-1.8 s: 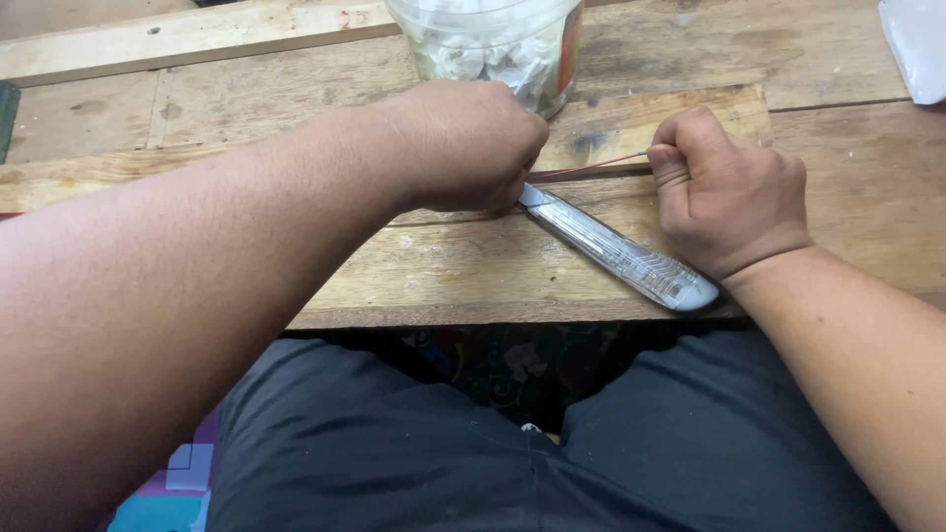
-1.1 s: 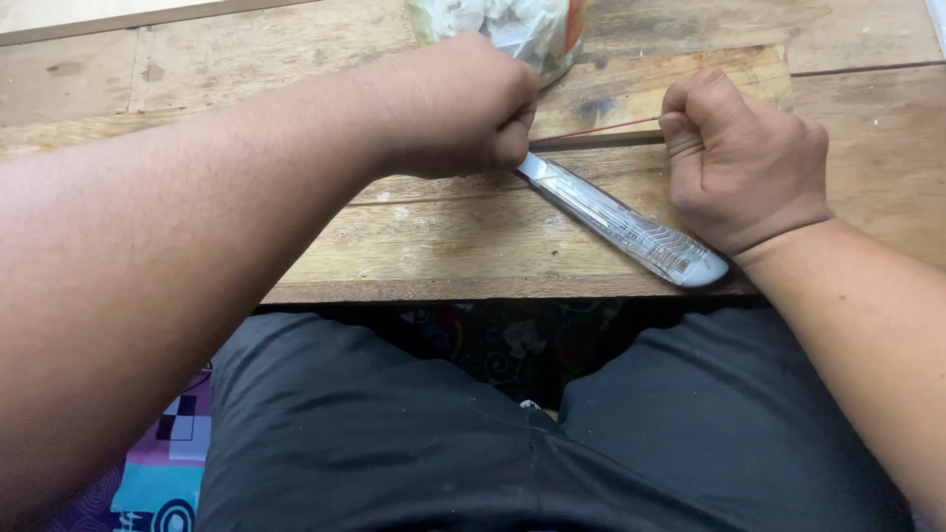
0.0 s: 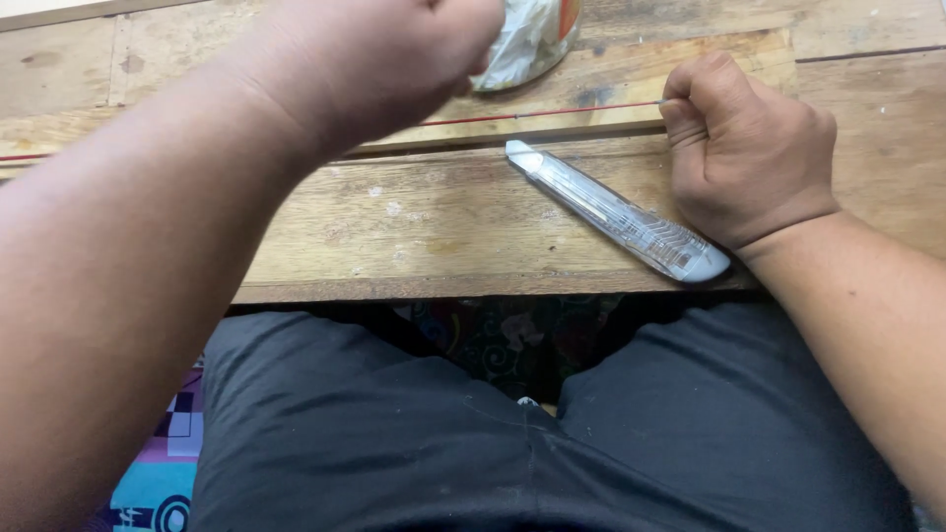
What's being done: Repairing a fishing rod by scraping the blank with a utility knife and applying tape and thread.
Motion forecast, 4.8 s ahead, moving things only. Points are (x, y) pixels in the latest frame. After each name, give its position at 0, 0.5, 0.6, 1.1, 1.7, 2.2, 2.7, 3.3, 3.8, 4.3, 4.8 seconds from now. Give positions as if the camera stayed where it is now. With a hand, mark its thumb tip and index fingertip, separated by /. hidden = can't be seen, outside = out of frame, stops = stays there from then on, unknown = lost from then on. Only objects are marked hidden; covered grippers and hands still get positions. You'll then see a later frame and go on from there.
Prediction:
thin red fishing rod: (451, 123) (464, 115) (307, 118) (338, 121) (555, 121) (576, 125) (568, 138) (417, 159) (411, 160) (563, 131) (561, 128)
right hand: (684, 91)/(682, 100) (683, 77)/(689, 96) (686, 74)/(693, 92) (686, 77)/(694, 98) (689, 76)/(697, 96) (691, 78)/(698, 96) (694, 73)/(700, 104) (694, 71)/(704, 103) (691, 72)/(702, 102) (709, 81)/(705, 99) (701, 89)/(695, 103)

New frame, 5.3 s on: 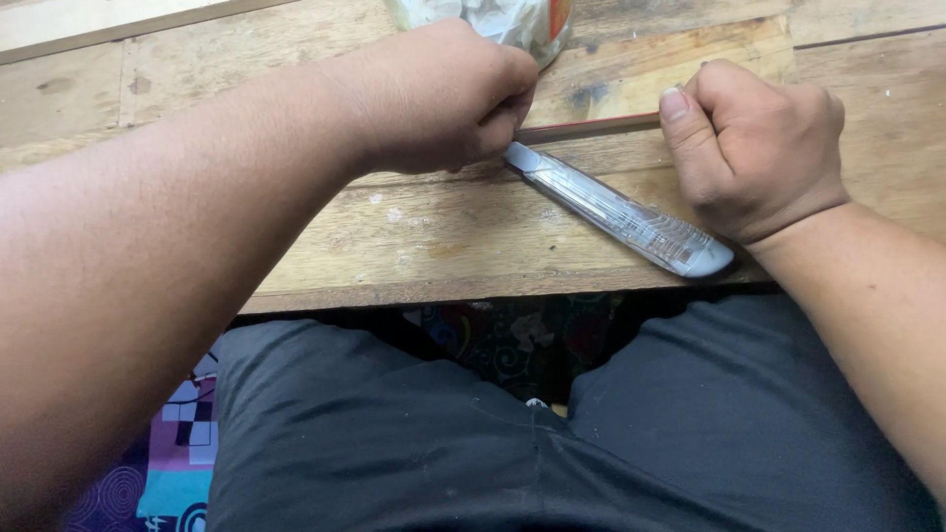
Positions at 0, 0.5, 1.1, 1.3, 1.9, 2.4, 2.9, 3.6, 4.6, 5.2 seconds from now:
silver utility knife: (621, 214) (621, 214) (621, 214) (621, 214) (621, 214) (621, 214) (621, 214) (621, 214) (621, 214) (591, 216)
thin red fishing rod: (540, 129) (541, 128) (525, 134) (442, 145) (427, 133) (298, 141) (339, 140) (332, 144) (297, 153) (296, 155)
left hand: (497, 117)/(489, 128) (501, 111)/(490, 131) (496, 105)/(484, 114) (478, 62)/(466, 94) outside/(421, 20) (458, 90)/(456, 79) (482, 126)/(478, 127) (478, 126)/(469, 139) (473, 117)/(470, 118) (479, 113)/(473, 116)
right hand: (683, 90)/(700, 128) (685, 108)/(694, 121) (685, 108)/(693, 114) (683, 105)/(691, 111) (683, 101)/(694, 109) (682, 83)/(695, 112) (677, 77)/(690, 107) (669, 74)/(687, 108) (566, 191)/(596, 155) (531, 182)/(543, 177)

